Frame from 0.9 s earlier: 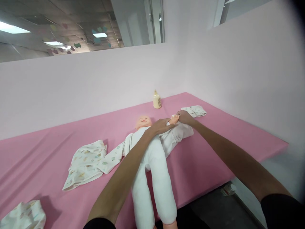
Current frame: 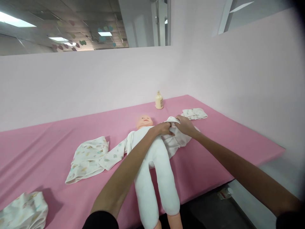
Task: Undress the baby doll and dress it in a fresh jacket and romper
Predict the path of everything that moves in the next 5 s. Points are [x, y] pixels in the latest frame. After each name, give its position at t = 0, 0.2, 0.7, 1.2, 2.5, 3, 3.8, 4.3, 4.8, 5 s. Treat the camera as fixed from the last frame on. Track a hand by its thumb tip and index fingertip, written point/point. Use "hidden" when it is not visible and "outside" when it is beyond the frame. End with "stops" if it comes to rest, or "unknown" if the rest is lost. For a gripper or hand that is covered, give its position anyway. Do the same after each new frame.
white printed baby jacket: [169, 140] [168, 139] [165, 137] [151, 145] stops
left hand: [173, 135]/[171, 130] [168, 137]/[168, 131] [159, 129]/[156, 126] unknown
right hand: [176, 122]/[175, 124] [178, 127]/[180, 128] [165, 140]/[166, 139] [175, 158]/[178, 160] [160, 131]/[166, 128] [153, 130]/[157, 126] [153, 122]/[156, 124] [150, 124]/[152, 127] stops

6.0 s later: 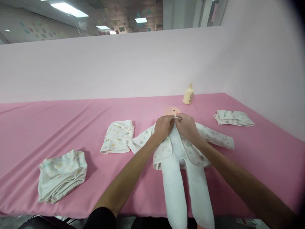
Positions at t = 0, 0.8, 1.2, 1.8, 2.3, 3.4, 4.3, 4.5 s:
right hand: [178, 120]/[181, 123] [177, 121]/[170, 119] [178, 122]/[174, 114] [179, 121]/[173, 117] [184, 131]/[183, 132] [182, 124]/[184, 130] [179, 132]/[172, 125] [180, 133]/[172, 126]

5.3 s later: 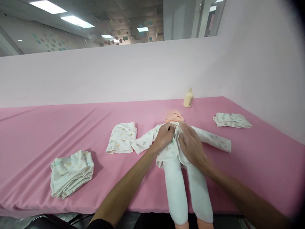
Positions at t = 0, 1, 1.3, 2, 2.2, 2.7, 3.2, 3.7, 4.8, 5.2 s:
left hand: [175, 126]/[174, 132] [167, 137]/[169, 138] [166, 140]/[166, 138] [171, 138]/[174, 141] [177, 139]/[179, 142] [179, 140]/[181, 145] [179, 139]/[180, 147] [179, 141]/[182, 146] [180, 138]/[180, 146] [165, 170]/[169, 158]
right hand: [182, 136]/[178, 123] [181, 146]/[178, 141] [187, 150]/[180, 146] [190, 140]/[196, 149] [187, 140]/[192, 149] [185, 146]/[180, 144] [185, 152]/[179, 138] [186, 152]/[178, 139] [187, 154]/[181, 138] [206, 172]/[201, 153]

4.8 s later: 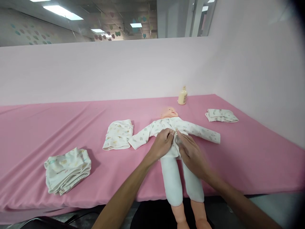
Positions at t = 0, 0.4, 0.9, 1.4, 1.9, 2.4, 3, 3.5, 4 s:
baby doll with white cloth body: [177, 146] [177, 146] [177, 146] [175, 147] [176, 138] stops
white printed baby jacket: [175, 134] [175, 136] [175, 137] [173, 136] [175, 131] [176, 130] [176, 130] [176, 125] [176, 126]
left hand: [175, 132]/[174, 139] [161, 162]/[165, 151] [145, 152]/[146, 149] [133, 137]/[137, 136] [136, 122]/[138, 122] [141, 128]/[143, 124] [151, 147]/[154, 149] [156, 130]/[156, 134] [160, 132]/[162, 131]
right hand: [181, 146]/[175, 131] [198, 161]/[194, 145] [205, 158]/[200, 152] unknown

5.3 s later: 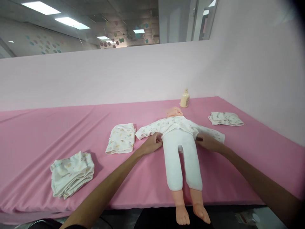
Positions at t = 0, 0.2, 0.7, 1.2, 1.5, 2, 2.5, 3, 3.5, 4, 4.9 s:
white printed baby pants: [226, 119] [226, 119] [226, 119] [226, 119] [224, 119] [240, 109] [203, 203] [204, 179] hidden hidden hidden
left hand: [161, 145]/[163, 138] [162, 144]/[162, 138] [137, 140]/[136, 136] [136, 145]/[127, 140] [125, 142]/[121, 139] [124, 142]/[119, 137] [193, 176]/[186, 159] [184, 150]/[182, 143] unknown
right hand: [193, 142]/[199, 144] [193, 139]/[198, 142] [195, 141]/[197, 143] [222, 127]/[223, 118] [225, 123]/[222, 118] [246, 109]/[247, 108] [211, 174]/[209, 160] [230, 148]/[239, 155] unknown

